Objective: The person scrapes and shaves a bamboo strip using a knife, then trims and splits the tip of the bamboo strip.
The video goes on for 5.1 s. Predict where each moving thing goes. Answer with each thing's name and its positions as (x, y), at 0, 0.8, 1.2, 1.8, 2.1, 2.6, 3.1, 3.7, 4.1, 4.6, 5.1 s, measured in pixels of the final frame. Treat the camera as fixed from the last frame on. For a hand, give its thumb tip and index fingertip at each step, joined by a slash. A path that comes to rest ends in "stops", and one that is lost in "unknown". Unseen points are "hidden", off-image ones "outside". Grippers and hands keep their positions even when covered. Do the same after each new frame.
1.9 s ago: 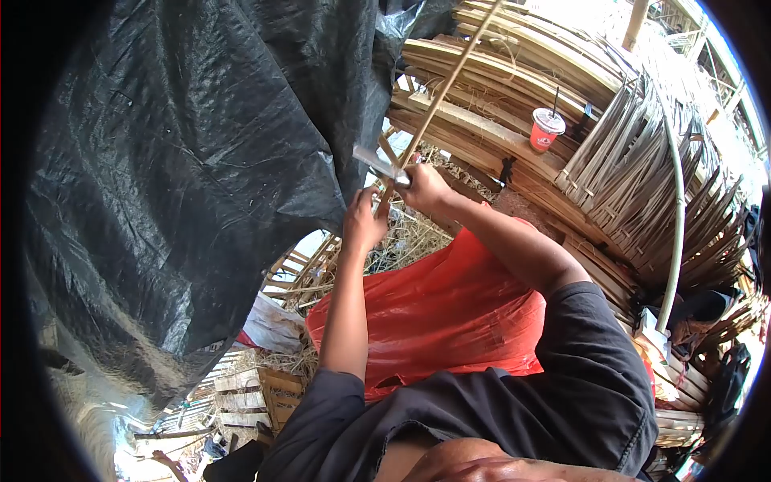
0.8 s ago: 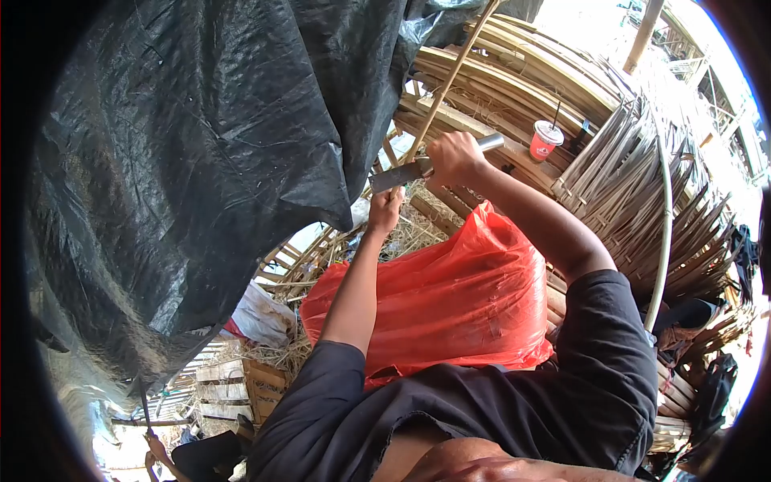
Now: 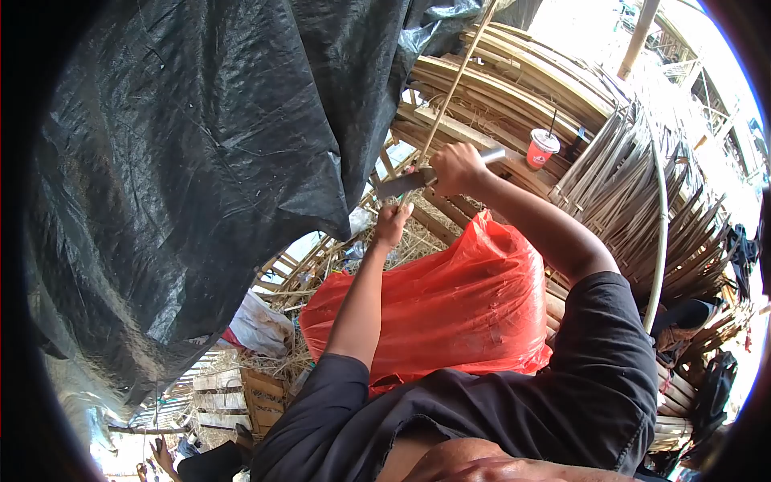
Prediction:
metal-handled knife: (423, 177) (523, 13) (468, 151) (464, 121) (462, 103) (422, 119) (447, 46) (479, 12) (510, 26) (495, 122) (501, 61)
long bamboo strip: (447, 99) (427, 103) (413, 101) (414, 106) (409, 110) (416, 106) (417, 108) (427, 104) (416, 101) (421, 111) (429, 118)
left hand: (410, 204)/(403, 222) (395, 214)/(386, 233) (384, 202)/(378, 222) (381, 211)/(379, 226) (378, 205)/(376, 221) (382, 207)/(380, 221) (383, 206)/(380, 223) (389, 209)/(385, 226) (382, 206)/(379, 224) (386, 203)/(384, 219) (388, 208)/(388, 222)
right hand: (444, 183)/(447, 174) (525, 29)/(527, 31) (485, 162)/(485, 153) (531, 11)/(543, 13) (487, 116)/(480, 114) (442, 121)/(445, 111) (462, 69)/(456, 60) (471, 38)/(476, 28) (509, 38)/(522, 46) (482, 126)/(492, 130) (491, 62)/(507, 76)

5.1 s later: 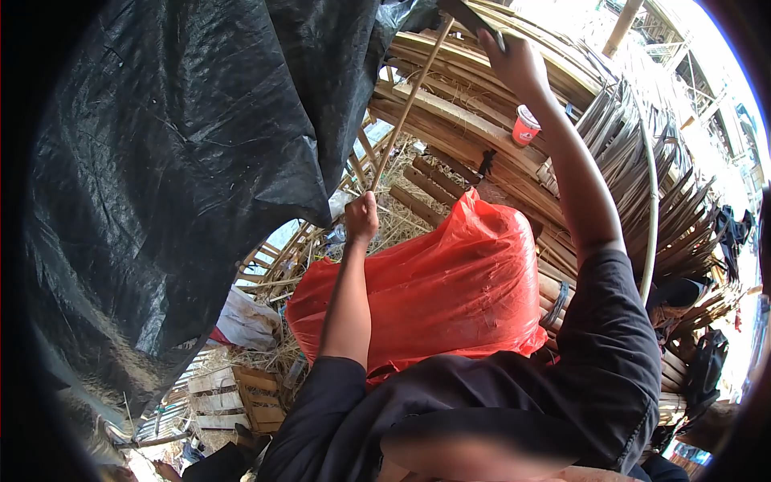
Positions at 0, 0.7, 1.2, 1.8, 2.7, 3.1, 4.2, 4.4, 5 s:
metal-handled knife: (492, 35) (450, 48) (396, 102) (366, 126) (345, 156) (359, 127) (358, 127) (356, 121) (313, 91)
long bamboo strip: (411, 95) (398, 90) (394, 96) (367, 95) (351, 108) (355, 107) (358, 87) (350, 84) (291, 122)
left hand: (371, 192)/(371, 207) (357, 184)/(359, 205) (354, 183)/(354, 203) (333, 176)/(342, 200) (324, 172)/(332, 196) (325, 172)/(334, 193) (329, 175)/(334, 199) (325, 176)/(333, 200) (284, 156)/(300, 181)
right hand: (481, 35)/(498, 51) (436, 50)/(454, 68) (381, 107)/(406, 107) (361, 130)/(385, 128) (341, 152)/(365, 155) (344, 137)/(362, 141) (370, 121)/(365, 115) (370, 108)/(371, 106) (326, 86)/(334, 76)

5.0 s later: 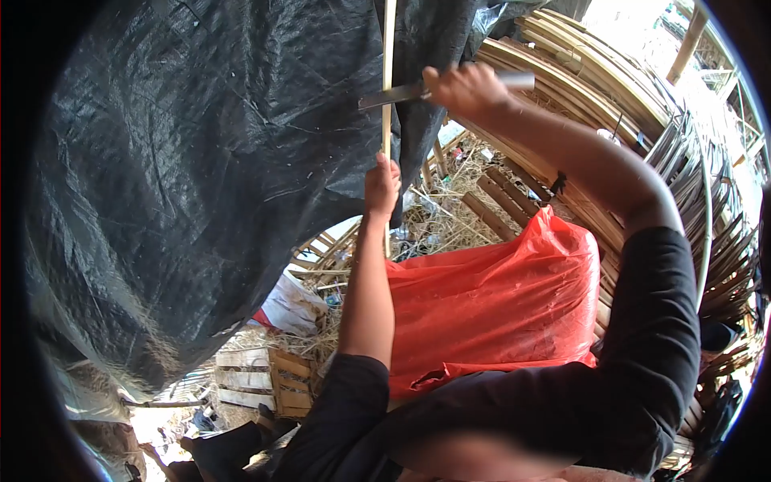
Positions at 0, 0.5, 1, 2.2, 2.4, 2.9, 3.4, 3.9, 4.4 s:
metal-handled knife: (419, 90) (477, 134) (500, 155) (518, 60) (550, 19) (537, 57) (607, 96) (531, 147) (528, 152)
long bamboo strip: (387, 118) (478, 95) (493, 111) (492, 94) (498, 94) (500, 94) (485, 89) (495, 95) (434, 77)
left hand: (378, 153)/(389, 180) (443, 181)/(447, 198) (466, 189)/(465, 197) (456, 189)/(457, 193) (458, 187)/(457, 193) (455, 193)/(454, 199) (446, 189)/(446, 194) (461, 199)/(458, 211) (446, 85)/(453, 105)
right hand: (435, 88)/(444, 79) (490, 134)/(493, 127) (514, 150)/(518, 148) (533, 66)/(540, 62) (562, 31)/(569, 30) (560, 51)/(560, 45) (599, 106)/(605, 120) (520, 148)/(519, 160) (512, 153)/(513, 168)

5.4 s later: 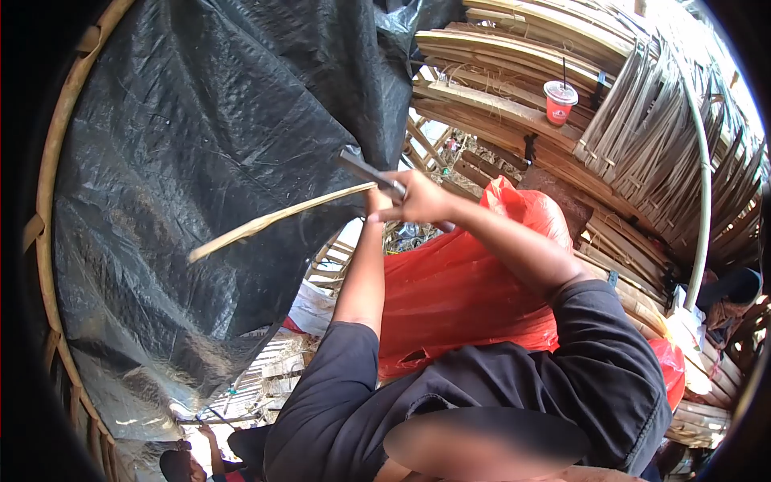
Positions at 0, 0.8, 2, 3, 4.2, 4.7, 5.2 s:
metal-handled knife: (393, 187) (507, 96) (523, 91) (474, 141) (549, 45) (504, 56) (508, 60)
long bamboo strip: (283, 213) (386, 29) (462, 73) (489, 85) (481, 72) (475, 63) (479, 64)
left hand: (384, 178)/(386, 172) (407, 47)/(413, 51) (470, 88)/(457, 104) (474, 104)/(462, 115) (456, 103)/(449, 114) (449, 104)/(442, 116) (457, 113)/(449, 113)
right hand: (376, 219)/(369, 179) (488, 107)/(491, 100) (511, 122)/(541, 133) (476, 162)/(502, 165) (529, 58)/(543, 88) (493, 78)/(527, 102) (491, 75)/(511, 81)

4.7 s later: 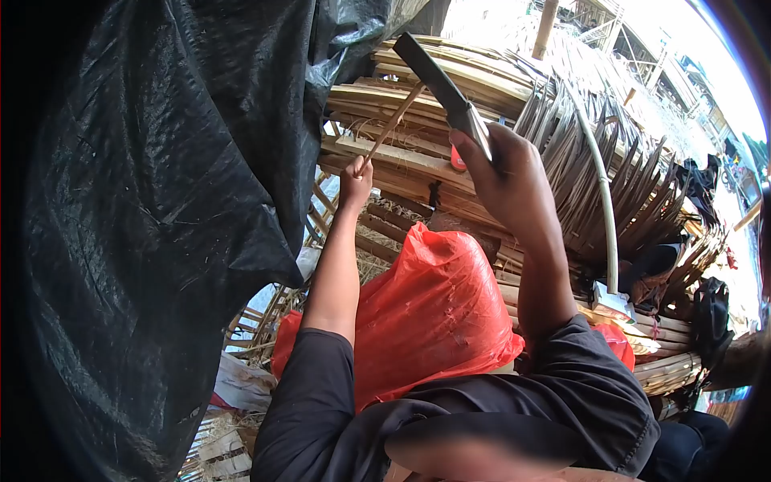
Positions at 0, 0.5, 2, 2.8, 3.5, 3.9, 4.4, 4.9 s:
metal-handled knife: (467, 119) (463, 121) (610, 77) (462, 89) (441, 105) (483, 255) (419, 284) (378, 362)
long bamboo strip: (396, 118) (402, 120) (409, 86) (406, 98) (384, 113) (434, 219) (381, 276) (340, 335)
left hand: (369, 159)/(362, 171) (379, 167)/(370, 167) (384, 129)/(384, 131) (378, 146)/(380, 148) (364, 140)/(343, 107) (438, 235)/(441, 215) (369, 273)/(365, 263) (350, 368)/(347, 367)
right hand: (461, 138)/(479, 156) (451, 134)/(461, 139) (574, 63)/(569, 81) (447, 109)/(460, 127) (430, 124)/(445, 140) (466, 270)/(482, 270) (417, 301)/(437, 284) (386, 367)/(392, 361)

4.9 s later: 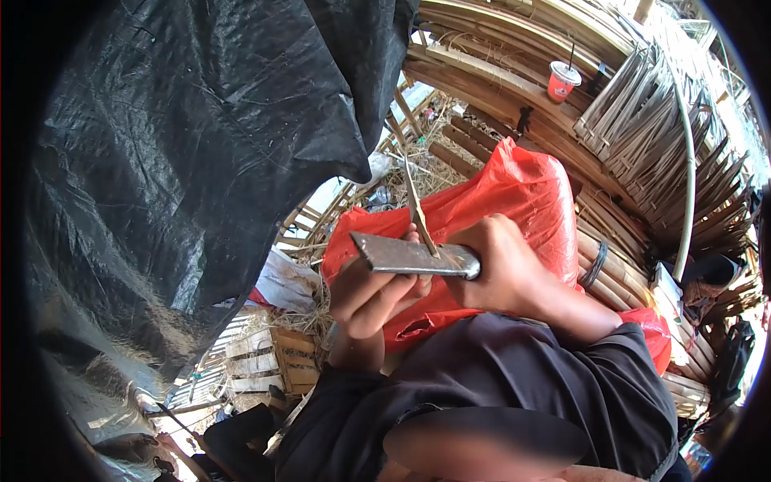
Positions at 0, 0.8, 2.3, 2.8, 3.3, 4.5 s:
metal-handled knife: (448, 261) (429, 272) (329, 11) (302, 12) (263, 34) (247, 97)
long bamboo strip: (417, 214) (399, 216) (331, 78) (315, 75) (301, 88) (261, 126)
left hand: (419, 258)/(417, 255) (339, 141)/(367, 133) outside outside outside/(254, 11) (186, 57)/(223, 68)
right hand: (456, 269)/(464, 265) (463, 292)/(478, 275) (362, 5)/(374, 10) outside (285, 21)/(300, 19) (268, 81)/(275, 82)

